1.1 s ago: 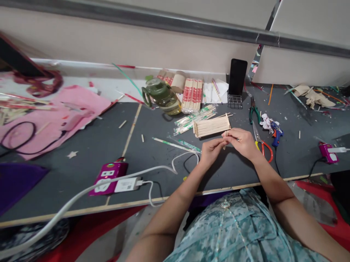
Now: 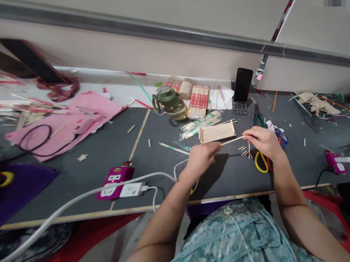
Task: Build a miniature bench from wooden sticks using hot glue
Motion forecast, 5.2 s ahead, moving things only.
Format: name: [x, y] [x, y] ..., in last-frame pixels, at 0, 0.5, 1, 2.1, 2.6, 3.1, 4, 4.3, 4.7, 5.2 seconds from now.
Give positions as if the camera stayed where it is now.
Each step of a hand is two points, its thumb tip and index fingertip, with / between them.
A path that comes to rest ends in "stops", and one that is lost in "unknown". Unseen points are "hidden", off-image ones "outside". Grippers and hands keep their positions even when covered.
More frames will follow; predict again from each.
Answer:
long wooden stick: [228, 142] [213, 118] [214, 121] [214, 125] stops
left hand: [218, 148]/[221, 149] [192, 122]/[193, 122] [195, 125]/[196, 125] [197, 128]/[197, 128] [197, 129]/[198, 129] [197, 128]/[197, 128] [195, 126]/[196, 127] [194, 126]/[195, 127] [196, 127]/[196, 128] [197, 129]/[198, 129]
right hand: [243, 136]/[242, 139] [233, 116]/[235, 119] [231, 117]/[233, 118] [230, 122]/[233, 122] [232, 123]/[232, 123] [232, 123]/[232, 123] [232, 121]/[231, 121] [231, 120]/[231, 120] [232, 122]/[231, 122] [232, 124]/[231, 123]

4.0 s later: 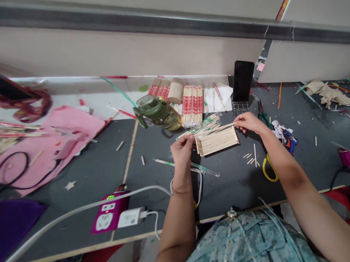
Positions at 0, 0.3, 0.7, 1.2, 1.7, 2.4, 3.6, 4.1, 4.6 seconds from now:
long wooden stick: [215, 130] [214, 129] [215, 131] [215, 131] [215, 132] [215, 132] [222, 134] stops
miniature wooden stick bench: [217, 141] [217, 141] [217, 141] [217, 141] [217, 141] [217, 141] [224, 144] stops
left hand: [193, 136]/[194, 136] [192, 135]/[193, 136] [195, 137]/[195, 136] [196, 139]/[197, 138] [196, 139]/[197, 138] [195, 139]/[197, 138] [202, 139]/[203, 137] [201, 140]/[203, 137] unknown
right hand: [235, 125]/[234, 126] [234, 124]/[234, 125] [235, 126]/[234, 126] [235, 127]/[234, 127] [235, 128]/[234, 128] [237, 128]/[234, 128] [244, 132]/[241, 134] stops

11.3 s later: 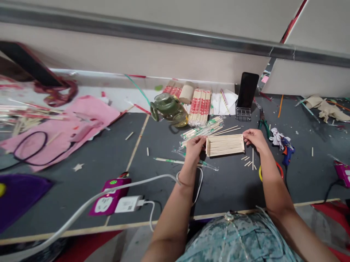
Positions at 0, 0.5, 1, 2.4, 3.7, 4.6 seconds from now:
right hand: [242, 135]/[243, 135] [243, 135]/[244, 136] [244, 135]/[245, 135] [243, 136]/[245, 137] [242, 141]/[243, 143] [242, 141]/[244, 144]

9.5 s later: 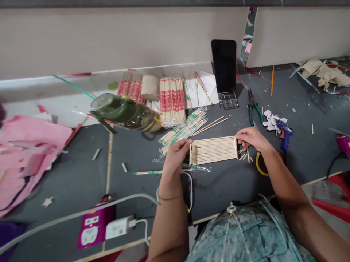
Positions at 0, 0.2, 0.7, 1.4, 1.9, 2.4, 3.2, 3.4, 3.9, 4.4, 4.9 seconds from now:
long wooden stick: [214, 139] [214, 139] [215, 139] [214, 139] [214, 139] [214, 139] [214, 139] [214, 139] [214, 137] [221, 147] [202, 176]
left hand: [195, 142]/[195, 144] [195, 143]/[194, 144] [194, 142]/[194, 143] [194, 143]/[193, 144] [195, 143]/[193, 143] [194, 143]/[193, 144] [194, 143]/[193, 144] [195, 143]/[194, 143] [193, 140]/[194, 142] [215, 155]/[218, 144] [228, 171]/[229, 173]
right hand: [235, 137]/[236, 141] [234, 137]/[236, 141] [235, 137]/[237, 141] [235, 139]/[236, 141] [236, 139]/[236, 141] [235, 139]/[236, 141] [236, 140]/[236, 142] [236, 140]/[236, 141] [237, 136]/[236, 137] [229, 148]/[226, 148] [235, 171]/[236, 180]

